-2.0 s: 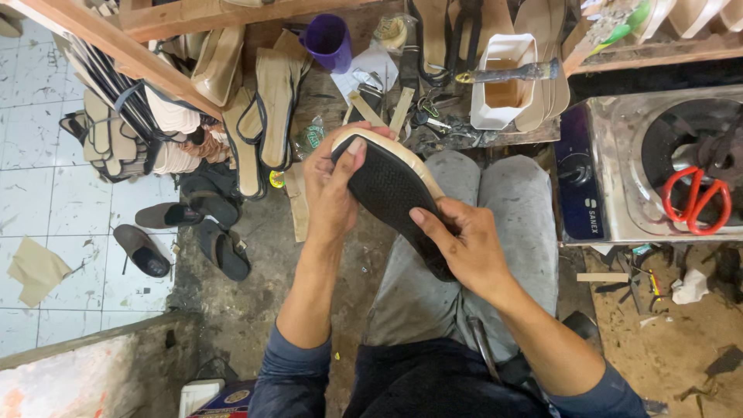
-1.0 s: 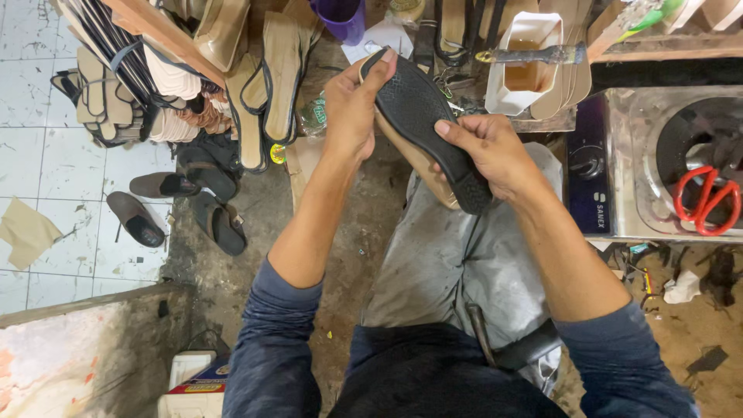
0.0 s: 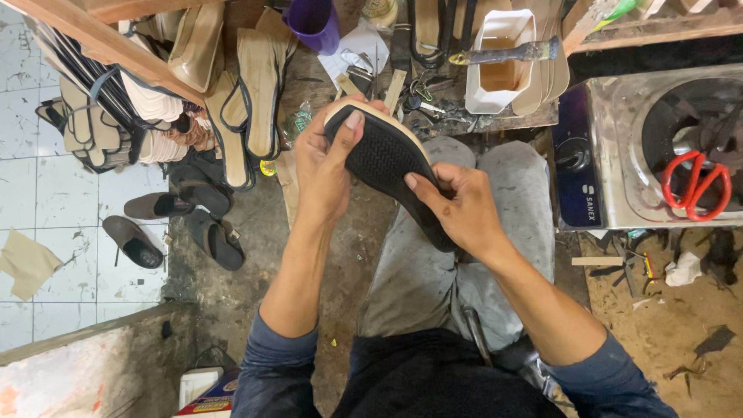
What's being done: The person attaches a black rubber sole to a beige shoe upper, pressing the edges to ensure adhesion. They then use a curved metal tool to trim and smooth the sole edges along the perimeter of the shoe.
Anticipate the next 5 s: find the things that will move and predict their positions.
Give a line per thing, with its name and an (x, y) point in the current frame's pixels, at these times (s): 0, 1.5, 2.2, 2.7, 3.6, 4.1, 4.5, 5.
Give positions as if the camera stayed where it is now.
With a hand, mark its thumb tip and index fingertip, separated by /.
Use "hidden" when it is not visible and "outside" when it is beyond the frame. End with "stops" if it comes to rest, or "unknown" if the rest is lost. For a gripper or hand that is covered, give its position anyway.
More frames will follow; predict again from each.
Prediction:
beige wedge shoe with black rubber sole: (391, 170) (466, 266) (465, 250) (466, 247) (495, 202) (493, 206) (453, 202) (454, 191)
left hand: (356, 119)/(360, 98) (459, 269)/(450, 241) (457, 248)/(447, 223) (459, 246)/(443, 201) (518, 244)/(538, 177) (514, 247)/(530, 202) (466, 236)/(472, 188) (444, 221)/(435, 189)
right hand: (412, 180)/(423, 199) (470, 277)/(498, 244) (466, 262)/(492, 230) (466, 260)/(525, 184) (507, 226)/(538, 204) (505, 234)/(529, 221) (458, 231)/(488, 214) (440, 230)/(467, 195)

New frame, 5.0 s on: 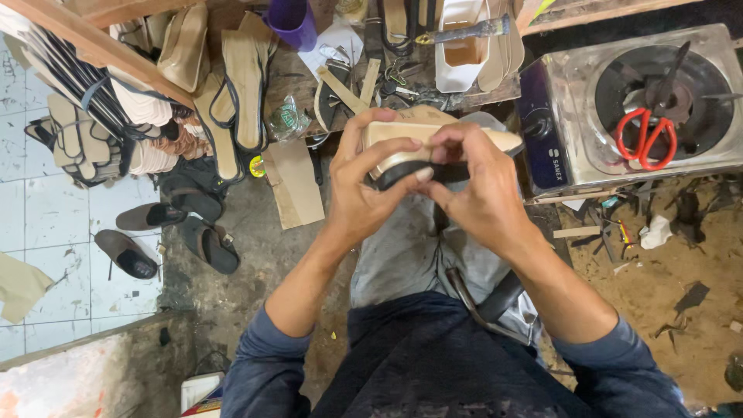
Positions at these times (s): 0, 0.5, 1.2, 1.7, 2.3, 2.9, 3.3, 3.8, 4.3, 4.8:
beige wedge shoe with black rubber sole: (427, 149) (441, 157) (435, 156) (445, 153) (458, 157) (434, 163) (426, 170) (428, 173) (426, 174) (435, 143)
left hand: (422, 179)/(411, 148) (425, 186)/(413, 148) (422, 174)/(409, 151) (444, 179)/(438, 144) (442, 167)/(433, 145) (476, 176)/(476, 143) (485, 177)/(487, 145) (483, 180)/(485, 153) (484, 182)/(482, 149) (429, 164)/(407, 116)
right hand: (419, 187)/(439, 149) (442, 180)/(455, 165) (433, 174)/(447, 161) (465, 177)/(479, 158) (484, 175)/(494, 144) (488, 177)/(501, 156) (500, 176)/(506, 161) (491, 185)/(492, 154) (493, 178)/(491, 158) (439, 165)/(463, 90)

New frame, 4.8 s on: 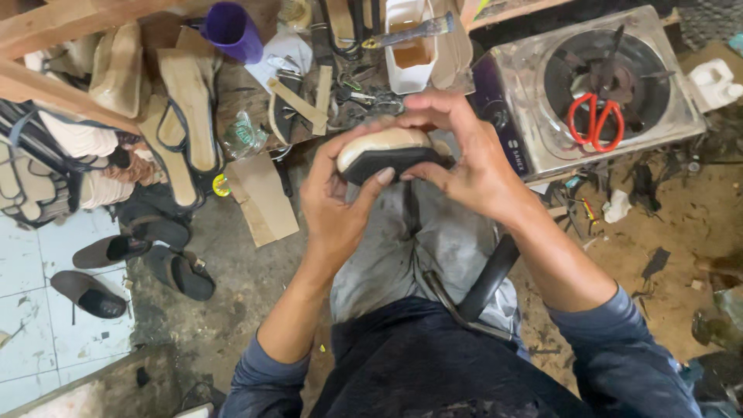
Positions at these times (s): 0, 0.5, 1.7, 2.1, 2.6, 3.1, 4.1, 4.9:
beige wedge shoe with black rubber sole: (391, 151) (378, 171) (388, 162) (394, 161) (388, 163) (393, 163) (395, 165) (392, 169)
left hand: (389, 172)/(360, 127) (386, 196)/(371, 155) (364, 185)/(355, 160) (381, 193)/(370, 162) (392, 199)/(389, 177) (411, 188)/(401, 179) (396, 197)/(388, 181) (383, 194)/(370, 168)
right hand: (398, 173)/(410, 97) (394, 192)/(397, 176) (388, 193)/(396, 163) (395, 188)/(401, 177) (431, 189)/(429, 159) (439, 185)/(444, 162) (423, 196)/(409, 153) (405, 195)/(395, 157)

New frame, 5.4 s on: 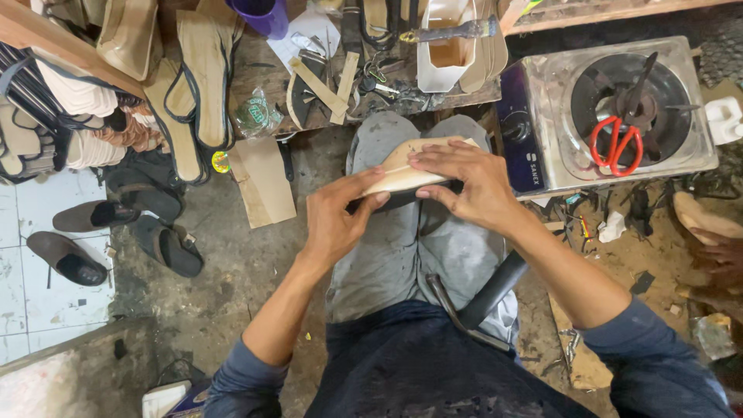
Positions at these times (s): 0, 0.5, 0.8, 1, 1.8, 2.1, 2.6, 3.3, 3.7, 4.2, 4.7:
beige wedge shoe with black rubber sole: (412, 170) (400, 174) (388, 201) (393, 223) (415, 260) (415, 258) (413, 249) (416, 251) (419, 249) (461, 178) (445, 217)
curved metal hammer tool with black handle: (474, 309) (474, 309) (474, 309) (482, 314) (491, 257) (489, 230) (478, 209) (477, 185) (488, 150) (533, 233) (550, 284)
left hand: (384, 194)/(380, 170) (357, 171)/(363, 155) (309, 146)/(352, 101) (329, 142)/(379, 120) (421, 166)/(452, 195) (415, 165)/(448, 198) (410, 164)/(447, 198) (416, 167)/(450, 198) (421, 155)/(445, 176) (470, 95)/(523, 103) (484, 168)/(523, 193)
right hand: (421, 196)/(414, 158) (436, 205)/(414, 144) (436, 256)/(421, 216) (486, 312)/(458, 293) (479, 245)/(467, 231) (462, 231)/(455, 219) (466, 207)/(458, 203) (456, 193)/(454, 184) (455, 178)/(449, 169) (539, 226)/(535, 197) (536, 268)/(529, 243)

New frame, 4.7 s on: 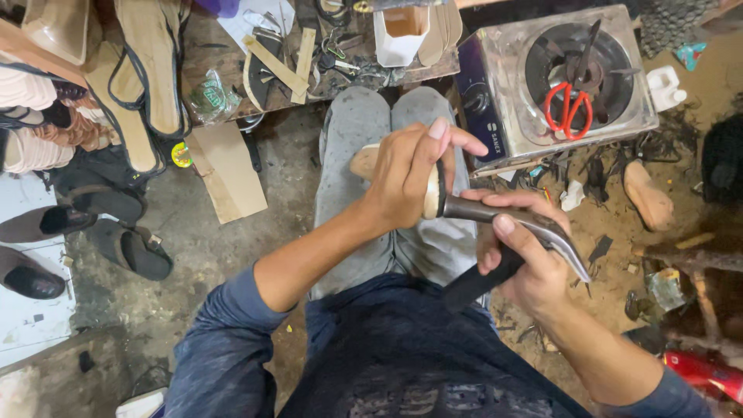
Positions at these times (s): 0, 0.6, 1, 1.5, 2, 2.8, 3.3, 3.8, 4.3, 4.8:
beige wedge shoe with black rubber sole: (409, 180) (400, 183) (395, 179) (392, 187) (402, 188) (406, 180) (405, 182) (404, 186) stops
curved metal hammer tool with black handle: (509, 230) (533, 261) (522, 264) (492, 253) (498, 285) (503, 266) (499, 259) (493, 242) (489, 214) (474, 178)
left hand: (441, 125)/(481, 151) (450, 159)/(478, 181) (446, 166)/(473, 187) (384, 178)/(345, 156) (409, 182)/(411, 180) (422, 202)/(406, 191) (424, 214)/(397, 197) (428, 224)/(392, 205) (431, 232)/(393, 202) (429, 230)/(397, 201)
right hand: (497, 221)/(490, 198) (484, 249)/(482, 229) (483, 254)/(481, 233) (466, 254)/(461, 229) (489, 279)/(485, 259) (494, 257)/(484, 245) (486, 249)/(480, 241) (471, 235)/(470, 225) (470, 210)/(468, 206) (454, 169)/(454, 167)

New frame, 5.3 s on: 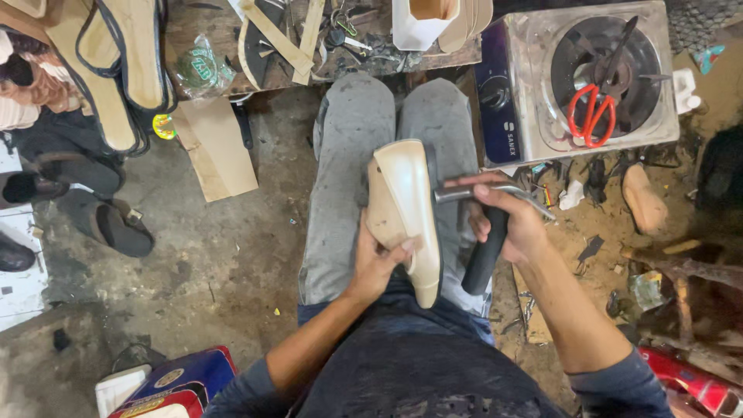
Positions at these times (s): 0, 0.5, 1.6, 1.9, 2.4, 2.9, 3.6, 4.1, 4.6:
beige wedge shoe with black rubber sole: (406, 215) (399, 225) (403, 217) (399, 213) (432, 148) (435, 166) (425, 167) (417, 162) (419, 166)
curved metal hammer tool with black handle: (495, 207) (483, 230) (492, 176) (496, 155) (515, 190) (555, 223) (553, 222) (533, 211) (551, 181)
left hand: (412, 232)/(393, 201) (410, 171)/(411, 155) (413, 172)/(415, 163) (408, 159)/(411, 151) (436, 117)/(443, 118) (445, 165)/(442, 159) (440, 186)/(438, 176) (432, 180)/(432, 172) (434, 196)/(434, 185)
right hand: (482, 187)/(465, 180) (472, 219)/(464, 206) (464, 172)/(457, 164) (466, 155)/(459, 147) (527, 179)/(507, 155) (522, 227)/(521, 199) (521, 235)/(510, 210) (516, 223)/(499, 193) (516, 203)/(496, 188)

